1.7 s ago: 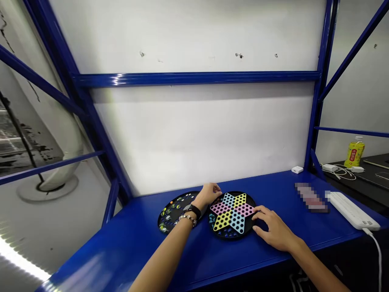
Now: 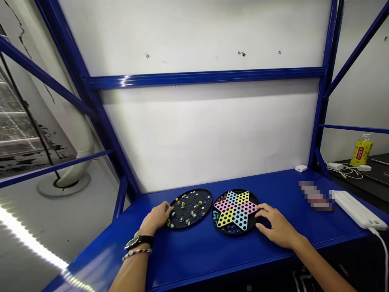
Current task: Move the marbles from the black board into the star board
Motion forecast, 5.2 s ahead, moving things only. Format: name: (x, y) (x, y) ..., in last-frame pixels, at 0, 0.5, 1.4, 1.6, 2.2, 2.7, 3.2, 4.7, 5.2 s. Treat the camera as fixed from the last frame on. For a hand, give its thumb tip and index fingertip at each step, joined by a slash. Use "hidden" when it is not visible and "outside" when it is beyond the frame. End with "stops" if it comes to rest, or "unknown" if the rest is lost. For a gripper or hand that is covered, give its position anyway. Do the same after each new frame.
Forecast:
left hand: (171, 207)/(170, 210) (171, 208)/(172, 209) (249, 216)/(250, 216) (213, 209)/(217, 208) (174, 219)/(174, 220) (180, 217)/(180, 216) (190, 218)/(192, 220) (245, 223)/(247, 217) (182, 206)/(186, 205)

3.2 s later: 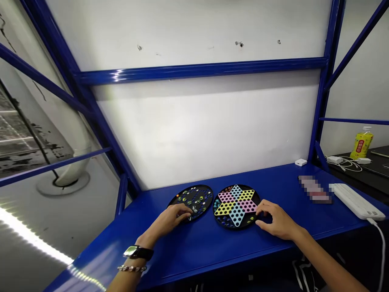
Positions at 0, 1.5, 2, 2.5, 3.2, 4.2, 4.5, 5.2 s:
left hand: (191, 213)/(193, 214) (245, 217)/(247, 211) (183, 202)/(187, 201) (203, 198)/(202, 200) (254, 220)/(254, 218) (199, 207)/(197, 206) (199, 209)/(197, 212) unknown

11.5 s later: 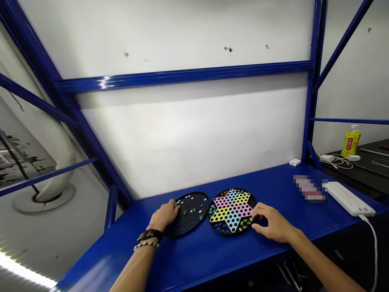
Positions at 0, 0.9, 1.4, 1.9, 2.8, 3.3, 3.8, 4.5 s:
left hand: (178, 206)/(175, 209) (191, 203)/(188, 206) (194, 206)/(192, 208) unknown
right hand: (254, 226)/(253, 223) (254, 226)/(253, 223) (254, 226)/(253, 223) (254, 226)/(253, 223) (254, 226)/(253, 222) (254, 226)/(253, 223) (254, 225)/(253, 221) (257, 213)/(259, 213)

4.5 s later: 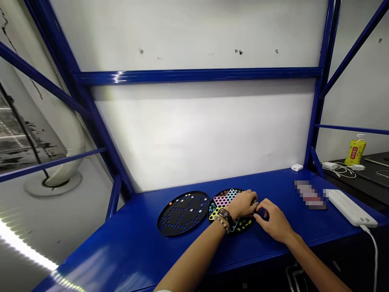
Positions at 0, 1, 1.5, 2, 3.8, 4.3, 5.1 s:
round black board with printed reverse side: (184, 213) (184, 213) (184, 213) (184, 213) (184, 203) (233, 208) (234, 211)
left hand: (257, 203)/(256, 202) (188, 194)/(192, 189) (172, 202)/(174, 202) (179, 197)/(178, 201) (171, 217)/(167, 223) (209, 187)/(206, 197) (226, 210)/(222, 194)
right hand: (256, 214)/(258, 215) (253, 220)/(251, 215) (252, 221)/(250, 209) (253, 220)/(251, 209) (269, 237)/(263, 219) (247, 195)/(249, 194) (239, 202)/(240, 190)

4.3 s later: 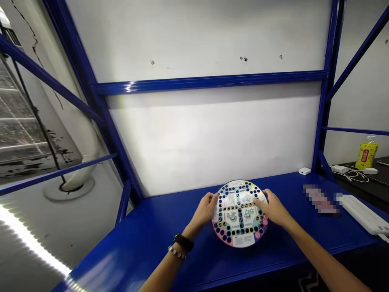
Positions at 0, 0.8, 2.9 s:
round black board with printed reverse side: (240, 213) (241, 216) (172, 195)
left hand: (216, 192)/(214, 202) (233, 215)/(228, 199) (168, 187)/(161, 199)
right hand: (254, 200)/(257, 198) (247, 207)/(246, 194) (259, 182)/(258, 194)

